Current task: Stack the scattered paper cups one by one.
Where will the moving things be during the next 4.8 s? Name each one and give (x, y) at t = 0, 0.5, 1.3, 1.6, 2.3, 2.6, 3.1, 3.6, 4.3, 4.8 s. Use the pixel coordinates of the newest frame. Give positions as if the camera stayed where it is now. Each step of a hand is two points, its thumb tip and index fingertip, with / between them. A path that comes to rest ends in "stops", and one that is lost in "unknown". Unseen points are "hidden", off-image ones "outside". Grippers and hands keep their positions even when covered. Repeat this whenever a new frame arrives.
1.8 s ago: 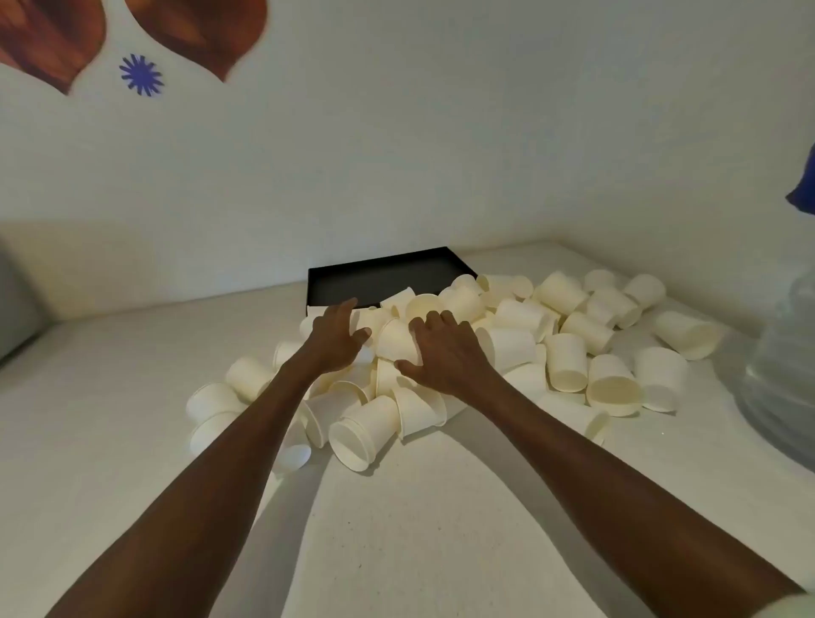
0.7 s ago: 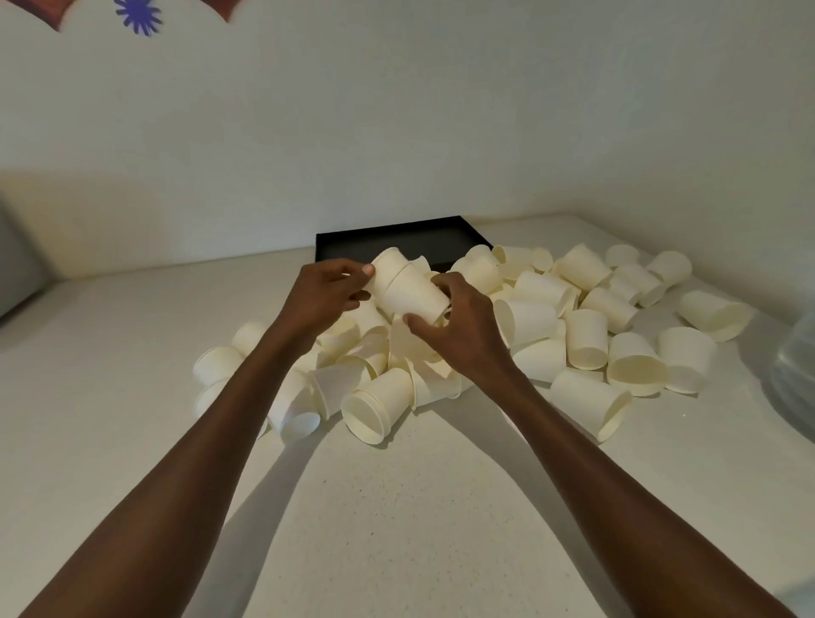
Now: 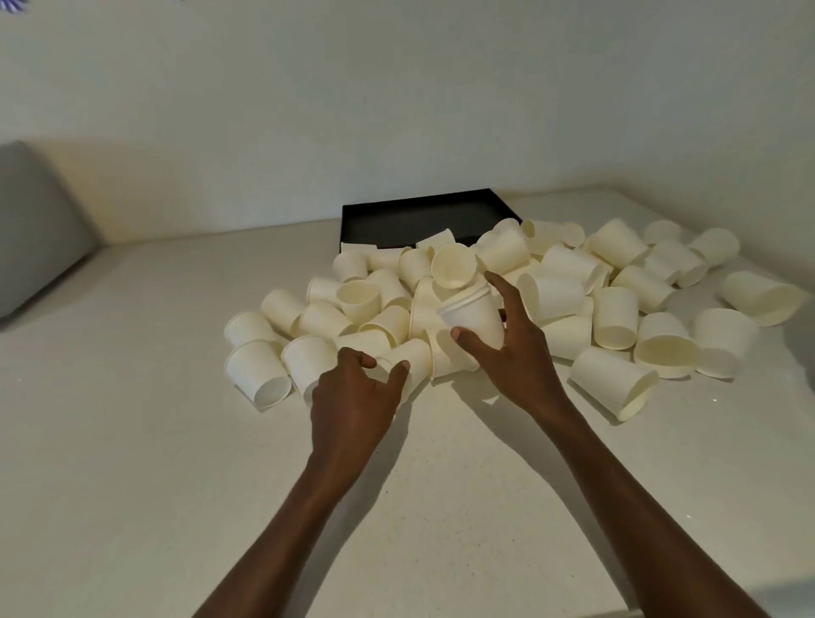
white paper cup (stack base): (474, 320) (479, 366) (442, 401) (435, 402) (402, 419) (398, 413) (402, 379) (403, 388) (418, 353) (437, 357)
white paper cup: (406, 364) (383, 347) hidden hidden hidden hidden hidden hidden hidden hidden
white paper cup: (309, 363) (309, 363) (322, 370) (325, 370) (366, 385) hidden hidden hidden hidden hidden
white paper cup: (259, 375) (259, 375) (259, 375) (259, 375) (259, 375) (255, 373) (298, 367) (317, 379) hidden hidden
white paper cup: (364, 345) (364, 345) (364, 345) (364, 345) (364, 345) (364, 345) (364, 345) (364, 345) (364, 345) (343, 343)
left hand: (407, 360)/(371, 359) (384, 357)/(342, 330) (312, 342)/(312, 323) (298, 342)/(300, 329) (377, 396)/(386, 377) (268, 345)/(262, 326) (278, 358)/(266, 350) (299, 367)/(296, 357) (337, 324)/(316, 323) (326, 344)/(307, 328)
right hand: (453, 326)/(491, 271) (462, 394)/(471, 328) (421, 425)/(437, 346) (414, 430)/(431, 348) (370, 447)/(398, 351) (376, 444)/(398, 353) (379, 404)/(405, 320) (384, 415)/(402, 333) (395, 378)/(422, 292) (421, 388)/(441, 301)

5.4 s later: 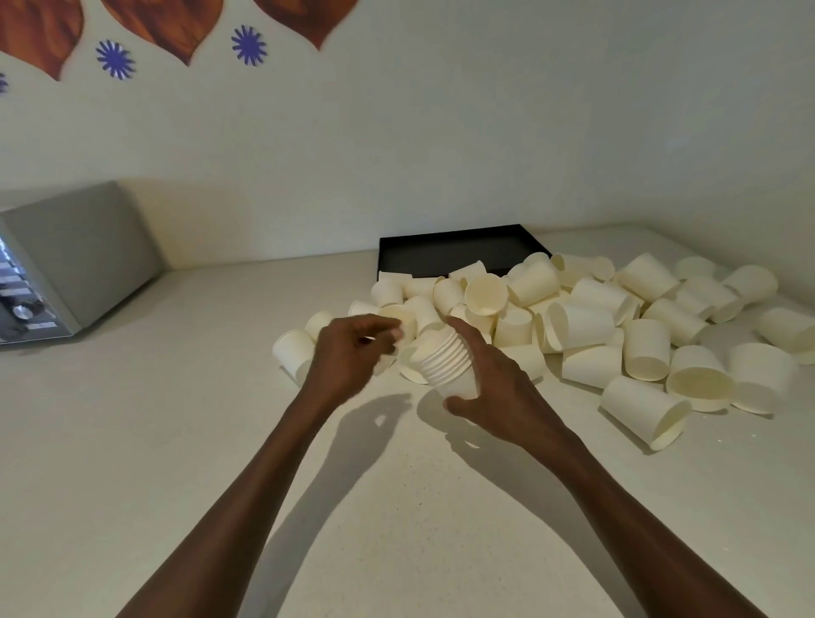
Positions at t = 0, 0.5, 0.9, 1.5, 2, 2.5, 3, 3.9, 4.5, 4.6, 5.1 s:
white paper cup (stack base): (452, 370) (465, 362) (450, 369) (419, 377) (417, 385) (370, 398) (374, 375) (417, 371) (439, 354) stops
white paper cup: (382, 361) (373, 347) (364, 351) (393, 345) hidden hidden hidden hidden hidden hidden hidden
white paper cup: (294, 353) (294, 353) (294, 353) (294, 353) (303, 355) (336, 361) hidden hidden hidden hidden hidden
white paper cup: (320, 326) (320, 326) (320, 326) (320, 326) (320, 326) (320, 326) (329, 335) (395, 317) hidden hidden hidden
left hand: (395, 334)/(397, 324) (354, 332)/(348, 322) (340, 333)/(342, 334) (387, 343)/(394, 337) (281, 340)/(285, 345) (339, 359)/(349, 351) (302, 320)/(290, 305) (378, 325)/(390, 315) (363, 289)/(367, 290) (342, 298)/(332, 295) (339, 313)/(337, 307)
right hand: (436, 401)/(453, 318) (445, 385)/(468, 310) (436, 400)/(451, 318) (404, 408)/(419, 319) (401, 419)/(424, 332) (355, 432)/(377, 340) (357, 407)/(386, 321) (401, 407)/(425, 317) (423, 388)/(446, 312) (427, 388)/(452, 305) (423, 382)/(450, 299)

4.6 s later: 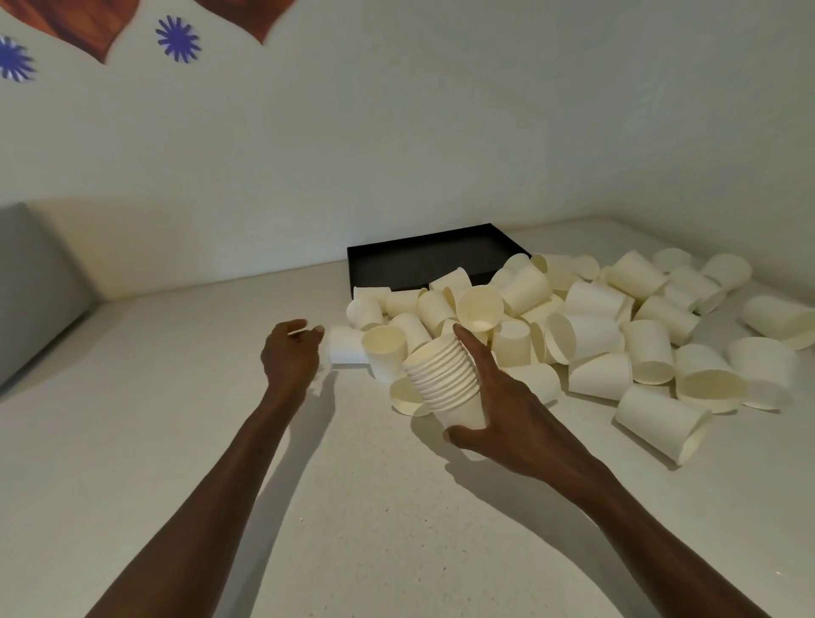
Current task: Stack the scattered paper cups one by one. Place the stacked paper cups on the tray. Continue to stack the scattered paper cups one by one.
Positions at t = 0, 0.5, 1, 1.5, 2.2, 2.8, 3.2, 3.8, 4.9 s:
white paper cup (stack base): (451, 387) (448, 381) (409, 391) (389, 331) (365, 214) (365, 252) (364, 255) (364, 258) (369, 262)
white paper cup: (346, 345) (334, 341) (372, 332) hidden hidden hidden hidden hidden hidden
white paper cup (stack base): (532, 384) (532, 384) (532, 384) (532, 384) (532, 384) (532, 384) (532, 384) (532, 384) (537, 464)
left hand: (320, 326)/(308, 323) (318, 342)/(313, 335) (353, 322)/(363, 303) (366, 311)/(362, 302) (339, 220)/(344, 231) (348, 269)/(360, 267) (347, 276)/(360, 269) (335, 282)/(341, 282) (416, 355)/(353, 323)
right hand: (437, 429)/(456, 332) (431, 422)/(453, 324) (395, 435)/(419, 324) (387, 361)/(418, 262) (349, 221)/(364, 198) (350, 257)/(367, 243) (351, 262)/(373, 248) (353, 261)/(378, 257) (575, 508)/(506, 425)

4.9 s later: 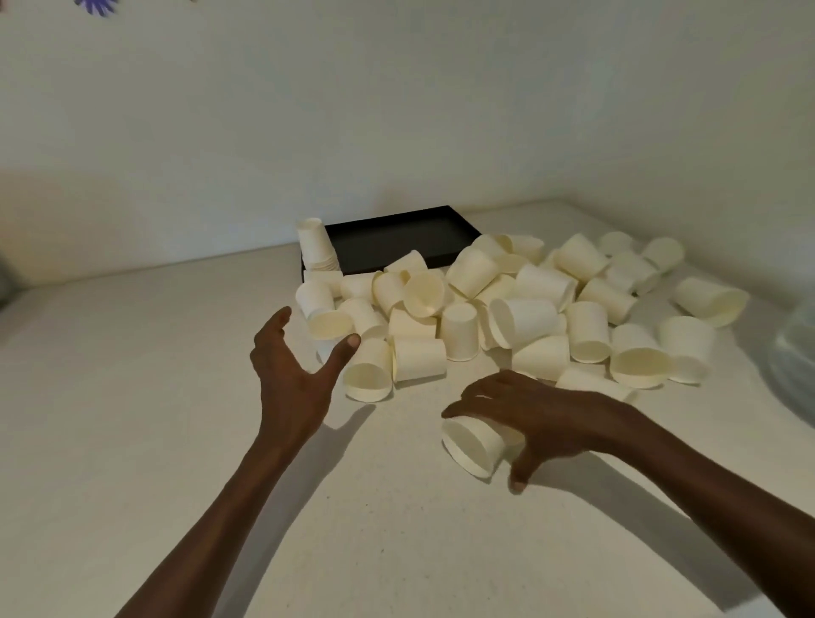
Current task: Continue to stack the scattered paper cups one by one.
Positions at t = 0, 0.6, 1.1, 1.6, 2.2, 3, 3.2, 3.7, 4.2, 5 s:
white paper cup (stack base): (480, 443) (408, 380) (402, 380) (447, 394) (479, 416) (471, 415) (467, 411) (451, 410) (428, 403) (343, 399)
white paper cup: (593, 385) (593, 385) (593, 385) (586, 401) hidden hidden hidden hidden hidden hidden
white paper cup: (523, 321) (523, 321) (523, 321) (523, 321) (523, 321) (509, 336) (509, 330) (483, 385) hidden hidden
white paper cup: (541, 358) (541, 358) (541, 358) (541, 358) (541, 358) (541, 358) (541, 358) (541, 358) (524, 399) hidden
white paper cup: (419, 359) (419, 359) (419, 359) (419, 359) (419, 359) (419, 359) (419, 359) (419, 359) (419, 359) (408, 336)
left hand: (353, 341)/(290, 308) (449, 422)/(377, 318) (443, 401)/(393, 333) (493, 421)/(443, 352) (538, 449)/(498, 366) (534, 439)/(478, 372) (534, 433)/(474, 370) (517, 424)/(447, 358) (482, 431)/(431, 357) (380, 423)/(329, 355)
right hand: (509, 484)/(447, 407) (398, 338)/(401, 306) (482, 342)/(503, 317) (579, 426)/(589, 373) (502, 389)/(482, 360) (526, 342)/(523, 330) (530, 328)/(529, 315) (502, 403)/(491, 372) (522, 431)/(522, 368) (399, 349)/(392, 312)

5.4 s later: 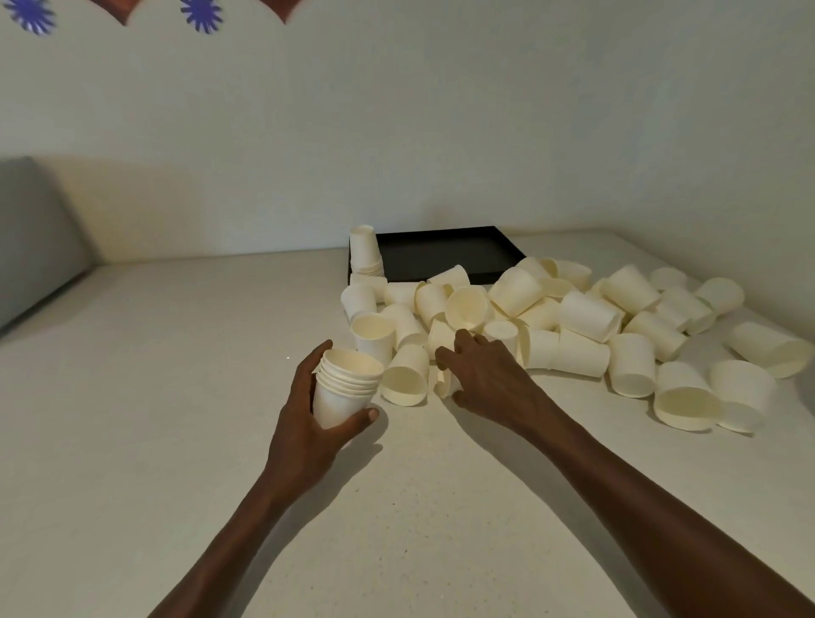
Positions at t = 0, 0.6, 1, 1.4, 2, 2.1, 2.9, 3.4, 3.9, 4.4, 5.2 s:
white paper cup (stack base): (344, 390) (355, 397) (333, 389) (328, 390) (331, 378) (325, 377) (324, 377) (315, 376) (298, 368) (309, 375) (320, 375)
white paper cup: (448, 371) (368, 334) hidden hidden hidden hidden hidden hidden hidden hidden hidden
white paper cup: (406, 375) (406, 375) (406, 375) (411, 381) (339, 350) hidden hidden hidden hidden hidden hidden
white paper cup: (442, 336) (442, 336) (442, 336) (442, 336) (442, 336) (437, 337) (391, 344) (321, 341) hidden hidden hidden
white paper cup: (373, 335) (373, 335) (373, 335) (373, 335) (373, 335) (373, 335) (373, 335) (371, 337) (369, 339) (320, 309) hidden
white paper cup: (467, 308) (467, 308) (467, 308) (467, 308) (467, 308) (467, 308) (467, 308) (467, 308) (467, 308) (467, 308) (450, 320)
left hand: (374, 412)/(330, 344) (392, 410)/(344, 339) (369, 409)/(317, 343) (361, 410)/(311, 345) (364, 394)/(316, 331) (355, 392)/(304, 332) (355, 394)/(304, 334) (350, 396)/(299, 335) (328, 384)/(276, 332) (337, 389)/(290, 336) (345, 400)/(305, 345)
right hand: (451, 388)/(439, 353) (366, 334)/(375, 323) (390, 355)/(384, 337) (417, 366)/(410, 346) (355, 333)/(361, 354) (371, 321)/(374, 344) (367, 372)/(378, 314) (297, 334)/(327, 320) (363, 351)/(368, 332) (325, 313)/(330, 291) (440, 337)/(445, 322)

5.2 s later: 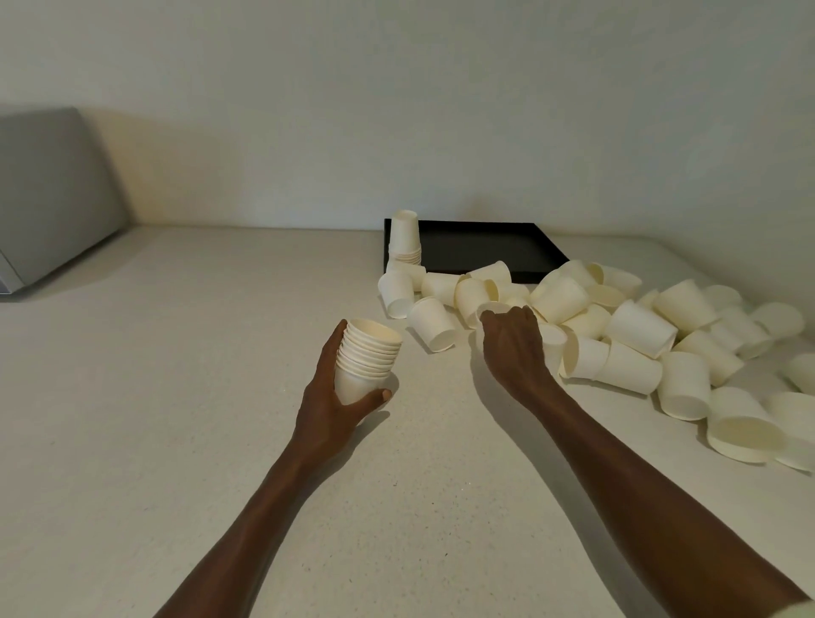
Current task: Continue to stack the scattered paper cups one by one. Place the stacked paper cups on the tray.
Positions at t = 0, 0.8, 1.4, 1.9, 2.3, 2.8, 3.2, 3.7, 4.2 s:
white paper cup (stack base): (364, 363) (378, 345) (368, 336) (378, 349) (393, 347) (405, 343) (424, 275) (452, 218) (441, 235)
white paper cup: (493, 319) (386, 308) hidden hidden hidden hidden hidden hidden hidden
white paper cup: (433, 324) (433, 324) (422, 314) (391, 296) hidden hidden hidden hidden hidden
left hand: (388, 391)/(351, 330) (409, 362)/(366, 307) (397, 359)/(351, 309) (408, 370)/(371, 313) (422, 375)/(382, 317) (432, 364)/(398, 323) (443, 292)/(403, 246) (436, 199)/(447, 211) (419, 216)/(425, 226)
right hand: (483, 335)/(489, 320) (388, 311)/(376, 317) (409, 327)/(431, 294) (369, 307)/(400, 272) (418, 306)/(425, 294) (459, 350)/(406, 303) (436, 299)/(420, 254) (436, 243)/(459, 214) (425, 243)/(454, 230)

